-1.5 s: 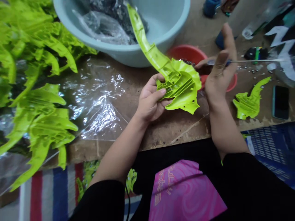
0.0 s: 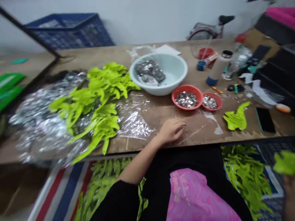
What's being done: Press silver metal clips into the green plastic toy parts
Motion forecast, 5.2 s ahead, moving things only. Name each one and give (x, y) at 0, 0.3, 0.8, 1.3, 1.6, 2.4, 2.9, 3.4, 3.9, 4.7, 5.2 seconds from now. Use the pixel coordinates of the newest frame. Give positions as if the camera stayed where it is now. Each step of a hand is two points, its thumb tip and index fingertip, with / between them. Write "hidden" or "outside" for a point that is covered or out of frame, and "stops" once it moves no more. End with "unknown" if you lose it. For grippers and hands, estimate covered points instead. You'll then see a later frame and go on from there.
green plastic toy part: (106, 125) (106, 125) (97, 136) (188, 117) (180, 96) (170, 95) (172, 97) (174, 99) stops
blue-handled screwdriver: hidden hidden (248, 156) (209, 126) (203, 103) (197, 97) (186, 105) (190, 107) (191, 102) (188, 105) (197, 101)
left hand: (181, 126)/(182, 123) (120, 112)/(108, 106) (122, 124)/(116, 119) (192, 151)/(211, 148) (177, 104)/(174, 101) (175, 104)/(168, 90) (176, 103)/(171, 92) (177, 108)/(174, 93) (183, 115)/(174, 96) (183, 114)/(173, 97) (182, 111)/(172, 96)

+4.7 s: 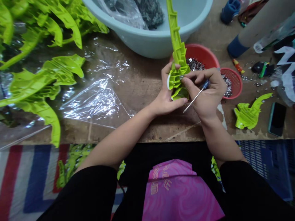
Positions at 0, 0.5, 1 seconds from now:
blue-handled screwdriver: (201, 91) (222, 87) (235, 77)
left hand: (186, 104)/(176, 66) (186, 98)/(174, 64) (176, 87)/(179, 61)
right hand: (184, 78)/(194, 84) (215, 65)/(216, 66) (227, 73)/(231, 75)

